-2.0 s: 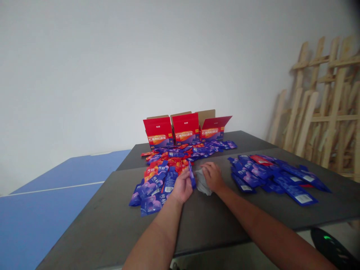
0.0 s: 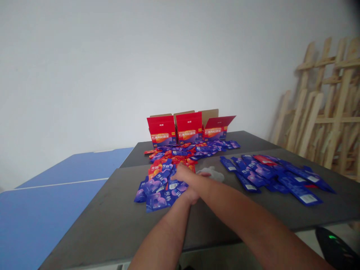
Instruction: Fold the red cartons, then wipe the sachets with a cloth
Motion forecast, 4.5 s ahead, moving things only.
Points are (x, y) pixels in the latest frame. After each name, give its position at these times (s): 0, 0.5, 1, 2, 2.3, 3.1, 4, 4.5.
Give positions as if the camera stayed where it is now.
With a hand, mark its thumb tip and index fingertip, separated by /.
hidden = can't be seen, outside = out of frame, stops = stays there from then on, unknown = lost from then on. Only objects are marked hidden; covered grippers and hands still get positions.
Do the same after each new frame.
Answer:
grey wiping cloth: (213, 175) (213, 175) (213, 175) (216, 188) (219, 182) (218, 185) (217, 177) (218, 177)
blue prune sachet: (174, 178) (187, 157) (202, 170) (200, 172) (203, 177) (195, 173) (194, 174) (201, 184)
right hand: (169, 179)/(174, 167) (188, 153)/(187, 157) (210, 166)/(204, 171) (200, 185)/(196, 181) (206, 175)/(202, 172) (202, 181)/(198, 178) (208, 169)/(206, 168) (207, 169)/(205, 168)

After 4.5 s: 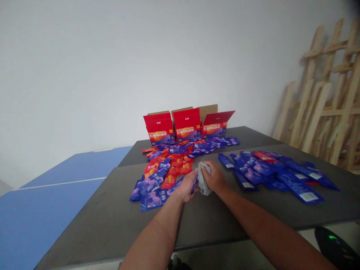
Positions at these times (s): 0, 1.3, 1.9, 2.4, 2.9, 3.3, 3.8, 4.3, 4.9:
grey wiping cloth: (204, 179) (207, 180) (199, 193) (206, 176) (203, 183) (200, 186) stops
blue prune sachet: (195, 183) (197, 176) (190, 173) (196, 183) (189, 172) (195, 167) (232, 155) (231, 158) (231, 158)
left hand: (199, 168)/(200, 176) (199, 171)/(202, 169) (186, 163)/(197, 170) (200, 171)/(203, 178) (187, 165)/(191, 164) (197, 170)/(193, 165) (200, 173)/(199, 167) (206, 178)/(204, 173) (206, 177)/(204, 173)
right hand: (202, 167)/(201, 166) (203, 171)/(200, 168) (194, 185)/(191, 182) (206, 164)/(204, 163) (203, 167)/(202, 165) (198, 172)/(200, 174) (228, 156)/(225, 156) (206, 159)/(208, 159) (193, 155)/(193, 157)

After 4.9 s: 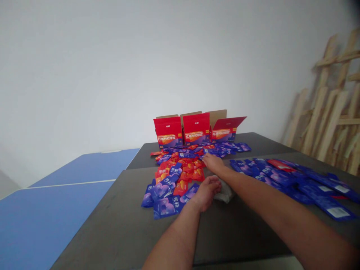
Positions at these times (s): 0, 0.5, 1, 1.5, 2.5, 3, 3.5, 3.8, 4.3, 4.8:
grey wiping cloth: (224, 192) (224, 192) (223, 193) (226, 197) (230, 187) (227, 185) (223, 192) (219, 193) (224, 186) (228, 181)
blue prune sachet: (205, 155) (208, 176) (203, 175) (209, 177) (212, 181) (216, 188) (211, 182) (215, 183) (217, 191) (219, 186)
left hand: (221, 184)/(218, 179) (197, 168)/(211, 170) (192, 167)/(203, 167) (200, 169)/(211, 169) (204, 171)/(213, 175) (211, 175)/(218, 182) (204, 171)/(212, 179) (211, 174)/(218, 182) (215, 176)/(216, 186) (215, 180)/(218, 183)
right hand: (204, 160)/(204, 162) (217, 186)/(210, 185) (211, 184)/(211, 181) (211, 193)/(207, 188) (219, 178)/(216, 175) (219, 173)/(216, 171) (213, 186)/(210, 182) (210, 186)/(208, 183) (217, 174)/(216, 173) (224, 168)/(223, 169)

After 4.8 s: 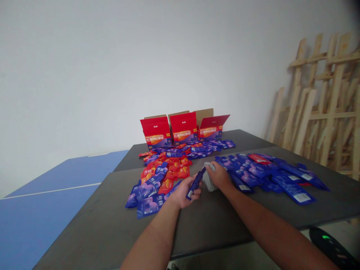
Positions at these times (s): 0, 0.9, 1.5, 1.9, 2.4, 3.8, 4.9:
grey wiping cloth: (209, 178) (206, 182) (201, 187) (198, 188) (207, 178) (202, 187) (202, 187)
blue prune sachet: (195, 183) (196, 181) (189, 178) (193, 182) (193, 181) (193, 180) (256, 167)
left hand: (197, 178)/(200, 180) (199, 177)/(199, 175) (185, 168)/(194, 171) (192, 171)/(203, 178) (190, 170)/(198, 177) unknown
right hand: (207, 165)/(207, 167) (202, 174)/(200, 170) (198, 180)/(196, 177) (195, 181)/(193, 178) (205, 167)/(204, 167) (195, 182)/(193, 175) (249, 163)/(251, 162)

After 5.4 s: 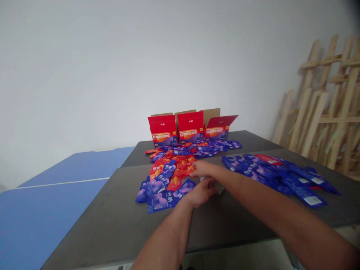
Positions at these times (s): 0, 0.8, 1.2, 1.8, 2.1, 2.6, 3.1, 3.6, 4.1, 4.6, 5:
grey wiping cloth: (218, 187) (218, 187) (218, 187) (221, 186) (218, 193) (224, 178) (223, 186) (223, 181) (224, 178) (218, 188) (226, 176)
red-orange sachet: (190, 170) (201, 162) (201, 175) (195, 172) (203, 169) (208, 181) (200, 174) (207, 181) (201, 173) (203, 169) (210, 181)
left hand: (221, 191)/(221, 180) (211, 176)/(212, 176) (192, 165)/(200, 169) (190, 165)/(201, 168) (199, 168)/(210, 175) (206, 172)/(210, 179) (197, 167)/(203, 175) (209, 173)/(210, 177) (197, 168)/(202, 174) (201, 168)/(202, 168) (209, 175)/(211, 174)
right hand: (192, 176)/(193, 171) (207, 166)/(204, 165) (207, 174)/(200, 171) (207, 175)/(205, 175) (200, 183)/(197, 183) (213, 166)/(211, 167) (203, 179)/(202, 177) (210, 169)/(209, 168) (216, 162)/(215, 164) (202, 180)/(201, 180) (214, 165)/(213, 165)

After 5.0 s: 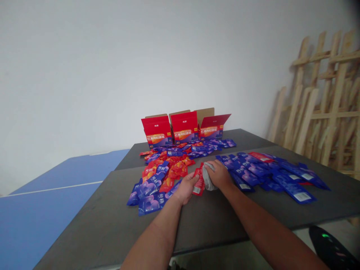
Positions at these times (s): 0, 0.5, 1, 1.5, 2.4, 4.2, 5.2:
grey wiping cloth: (208, 177) (198, 193) (202, 186) (207, 178) (203, 181) (205, 187) (205, 187)
red-orange sachet: (199, 181) (189, 176) (196, 181) (192, 179) (195, 189) (256, 199) (264, 200)
left hand: (201, 175)/(204, 174) (185, 166)/(197, 170) (194, 170)/(205, 175) (189, 168)/(198, 173) (197, 172)/(204, 179) (199, 175)/(197, 172) (203, 181)/(205, 176)
right hand: (206, 165)/(205, 165) (193, 184)/(191, 182) (198, 172)/(197, 172) (206, 163)/(205, 165) (203, 166)/(203, 166) (262, 190)/(255, 184) (239, 183)/(231, 177)

